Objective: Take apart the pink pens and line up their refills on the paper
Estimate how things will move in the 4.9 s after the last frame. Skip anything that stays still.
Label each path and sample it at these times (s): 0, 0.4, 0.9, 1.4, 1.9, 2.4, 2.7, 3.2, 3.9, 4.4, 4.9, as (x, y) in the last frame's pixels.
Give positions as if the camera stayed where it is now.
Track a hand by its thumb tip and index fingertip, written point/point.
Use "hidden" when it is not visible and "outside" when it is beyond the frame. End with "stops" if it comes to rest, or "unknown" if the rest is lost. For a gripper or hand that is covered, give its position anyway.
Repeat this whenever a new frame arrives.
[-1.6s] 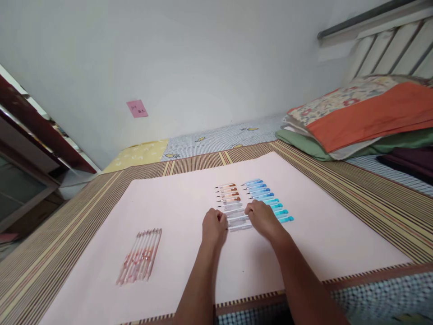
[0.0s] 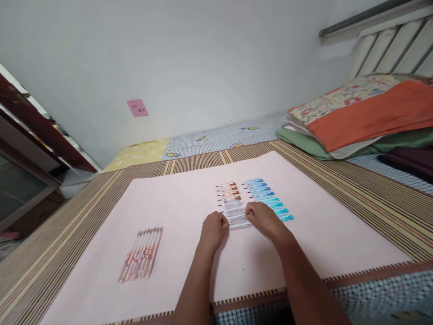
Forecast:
left hand: (224, 225)/(227, 227) (225, 225)/(228, 227) (224, 233)/(227, 229) (220, 228)/(223, 228) (220, 231)/(222, 231) (220, 229)/(222, 231) (220, 231)/(222, 230) (217, 222)/(222, 221) (215, 216)/(217, 207) (208, 204)/(208, 196) (205, 197)/(213, 193)
right hand: (253, 217)/(249, 219) (252, 216)/(248, 219) (254, 228)/(253, 224) (255, 227)/(254, 223) (251, 229)/(252, 224) (252, 227)/(253, 223) (252, 227)/(253, 222) (257, 197)/(256, 199) (251, 206)/(251, 209) stops

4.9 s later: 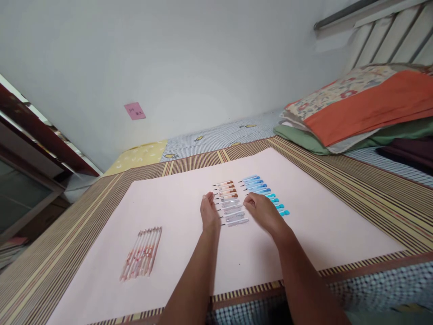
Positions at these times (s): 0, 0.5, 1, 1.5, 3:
left hand: (203, 197)/(211, 193) (203, 197)/(212, 193) (201, 198)/(212, 194) (202, 198)/(212, 194) outside
right hand: (248, 204)/(246, 208) (247, 204)/(246, 208) (246, 205)/(245, 209) (246, 205)/(245, 210) (346, 307)/(338, 299)

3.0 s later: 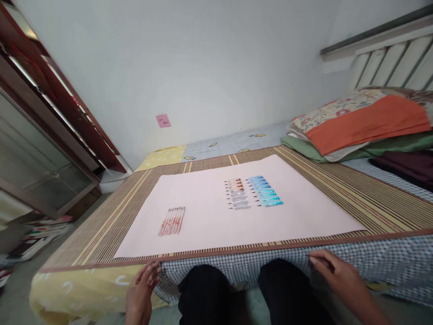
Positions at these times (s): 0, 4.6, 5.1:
left hand: (151, 272)/(151, 265) (137, 256)/(135, 255) (137, 256)/(136, 254)
right hand: (311, 258)/(309, 258) (328, 230)/(327, 228) unknown

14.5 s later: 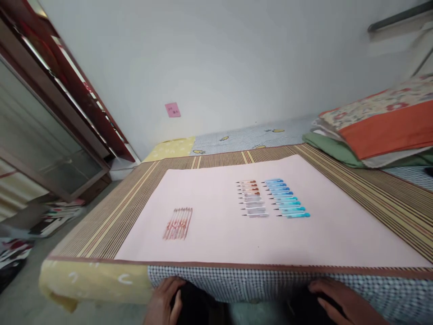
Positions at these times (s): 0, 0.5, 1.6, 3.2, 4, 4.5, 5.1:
pink patterned pen: (185, 223) (185, 223) (185, 223) (187, 222) (185, 223) (222, 223) (228, 200)
left hand: (180, 291)/(187, 284) (195, 291)/(202, 285) (205, 290)/(211, 285) (188, 232)/(190, 230) (196, 237)/(195, 231) (219, 237)/(222, 231) (228, 213)/(226, 211)

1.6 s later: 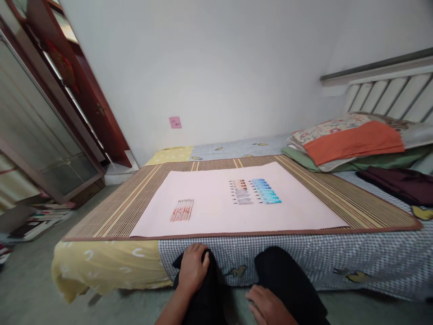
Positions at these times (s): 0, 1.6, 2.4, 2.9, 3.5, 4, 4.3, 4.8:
pink patterned pen: (188, 209) (190, 209) (190, 207) (220, 201) (223, 188) (215, 191) stops
left hand: (206, 252)/(210, 251) (191, 216)/(192, 215) (198, 219)/(197, 214) (218, 209)/(219, 208) (224, 197)/(222, 197) (210, 186)/(210, 187) stops

